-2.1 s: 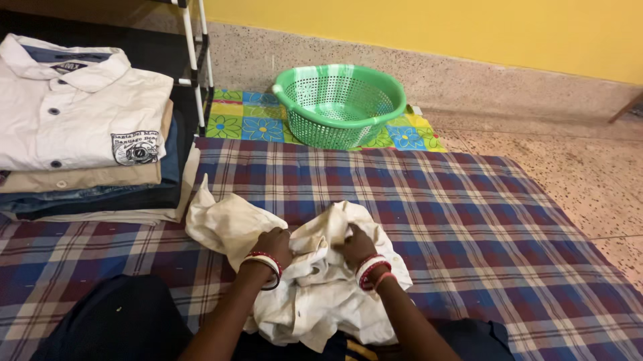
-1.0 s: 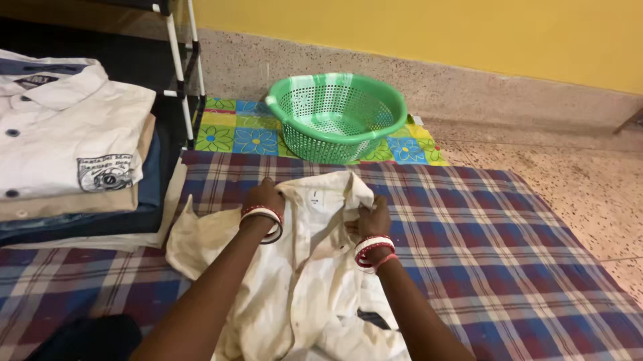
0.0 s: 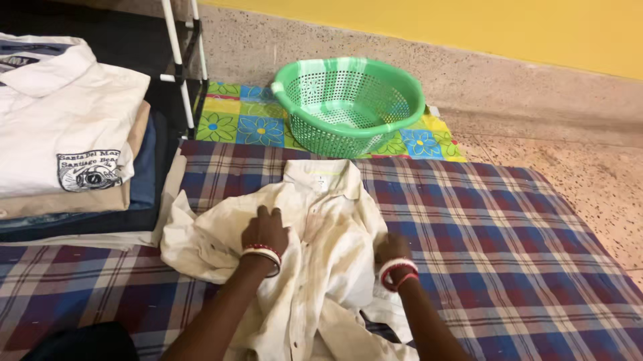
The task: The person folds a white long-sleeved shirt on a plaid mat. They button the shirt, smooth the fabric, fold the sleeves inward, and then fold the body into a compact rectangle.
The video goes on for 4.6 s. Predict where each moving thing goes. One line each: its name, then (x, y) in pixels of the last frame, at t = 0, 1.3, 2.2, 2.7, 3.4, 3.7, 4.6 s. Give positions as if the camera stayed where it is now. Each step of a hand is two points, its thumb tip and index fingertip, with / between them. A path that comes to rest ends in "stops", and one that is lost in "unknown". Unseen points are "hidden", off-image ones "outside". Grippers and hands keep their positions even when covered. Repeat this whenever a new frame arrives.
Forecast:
white long-sleeved shirt: (306, 266) (323, 271) (318, 266) (316, 260) (311, 259) (311, 265) (315, 262)
left hand: (289, 229)/(276, 217) (303, 249)/(300, 238) (269, 187)/(264, 177) (293, 240)/(283, 219) (270, 238)/(269, 233) (292, 241)/(272, 213) (285, 328)/(286, 303)
right hand: (380, 239)/(379, 241) (410, 234)/(430, 222) (391, 197)/(397, 199) (344, 259)/(348, 243) (342, 252)/(345, 250) (343, 247)/(345, 234) (307, 327)/(309, 297)

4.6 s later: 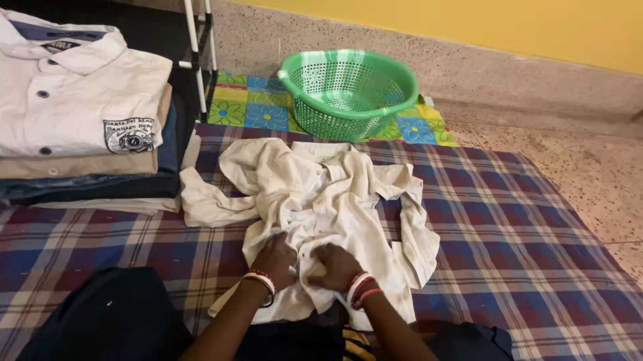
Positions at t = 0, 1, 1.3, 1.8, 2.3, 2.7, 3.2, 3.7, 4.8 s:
left hand: (294, 282)/(294, 261) (304, 275)/(293, 263) (297, 262)/(302, 258) (293, 266)/(298, 259) (303, 280)/(293, 257) (278, 273)/(266, 225) (309, 259)/(301, 256) (302, 242)/(295, 239) (306, 232)/(304, 229)
right hand: (313, 280)/(315, 256) (332, 251)/(333, 243) (337, 246)/(339, 235) (328, 252)/(333, 243) (313, 267)/(318, 255) (322, 256)/(323, 245) (329, 254)/(330, 251) (330, 246)/(333, 242) (330, 240)/(326, 236)

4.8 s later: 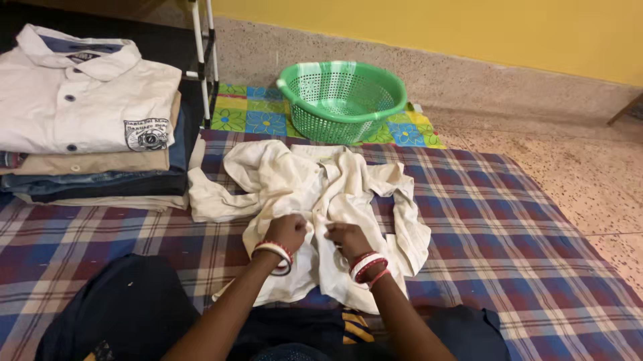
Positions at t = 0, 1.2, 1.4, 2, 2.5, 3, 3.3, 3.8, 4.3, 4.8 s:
left hand: (305, 228)/(304, 227) (297, 229)/(303, 213) (296, 233)/(306, 211) (306, 226)/(305, 221) (304, 230)/(301, 227) (302, 231)/(300, 230) (302, 231)/(300, 229) (299, 231)/(291, 226) stops
right hand: (328, 236)/(325, 233) (328, 224)/(324, 224) (321, 225)/(320, 227) (314, 229)/(313, 230) (313, 233)/(311, 236) (306, 237)/(307, 236) (311, 236)/(310, 235) (304, 237)/(309, 236) (311, 233)/(307, 235) (311, 235)/(313, 243)

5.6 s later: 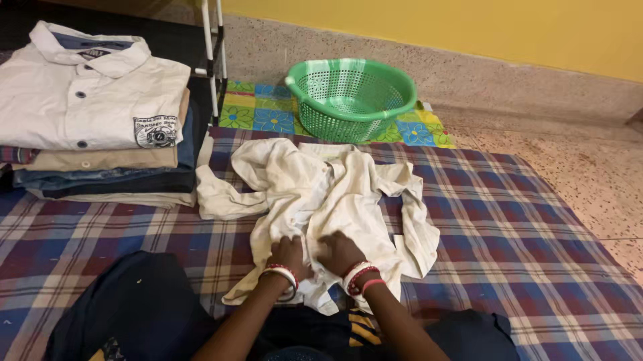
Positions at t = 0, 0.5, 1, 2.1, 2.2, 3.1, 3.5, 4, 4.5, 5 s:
left hand: (314, 274)/(296, 243) (307, 263)/(304, 261) (299, 245)/(302, 240) (319, 208)/(317, 206) (317, 203)/(319, 199) (312, 234)/(310, 227) (304, 251)/(306, 241) (300, 239)/(310, 232) (298, 252)/(298, 251) (303, 277)/(298, 256)
right hand: (318, 256)/(320, 241) (328, 243)/(326, 236) (318, 242)/(321, 239) (327, 212)/(332, 219) (329, 204)/(338, 214) (337, 233)/(335, 220) (323, 266)/(334, 261) (337, 233)/(325, 234) (318, 258)/(325, 258) (313, 255)/(319, 255)

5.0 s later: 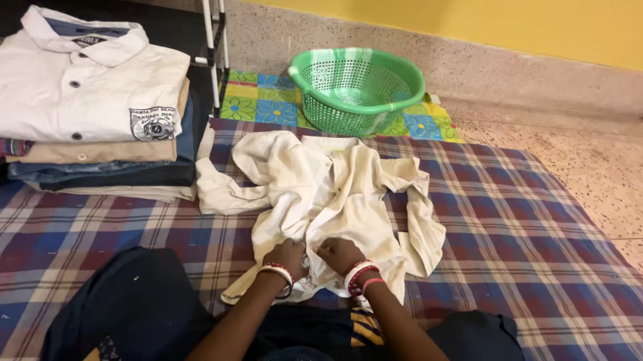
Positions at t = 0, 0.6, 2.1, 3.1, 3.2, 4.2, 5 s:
left hand: (306, 273)/(301, 252) (309, 270)/(309, 260) (301, 229)/(301, 227) (316, 213)/(314, 211) (317, 216)/(315, 214) (321, 216)/(315, 210) (316, 267)/(303, 261)
right hand: (316, 251)/(323, 251) (318, 257)/(320, 249) (320, 235)/(324, 232) (328, 218)/(326, 217) (328, 218)/(324, 220) (335, 216)/(334, 221) (327, 257)/(328, 250)

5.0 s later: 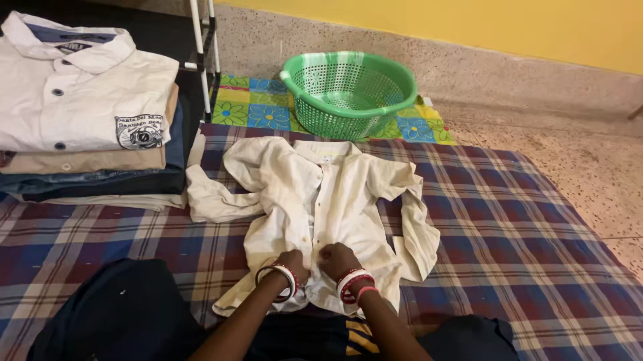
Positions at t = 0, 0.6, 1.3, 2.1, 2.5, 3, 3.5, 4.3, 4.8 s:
left hand: (310, 272)/(297, 266) (307, 238)/(307, 231) (301, 243)/(302, 242) (317, 220)/(317, 221) (323, 219)/(320, 219) (318, 223)/(309, 215) (320, 225)/(308, 219) (300, 254)/(300, 224) (304, 280)/(286, 248)
right hand: (321, 261)/(322, 255) (324, 237)/(321, 233) (326, 244)/(330, 247) (328, 219)/(322, 225) (325, 224)/(325, 225) (332, 221)/(327, 226) (327, 224)/(328, 227) (333, 254)/(331, 215) (341, 267)/(335, 256)

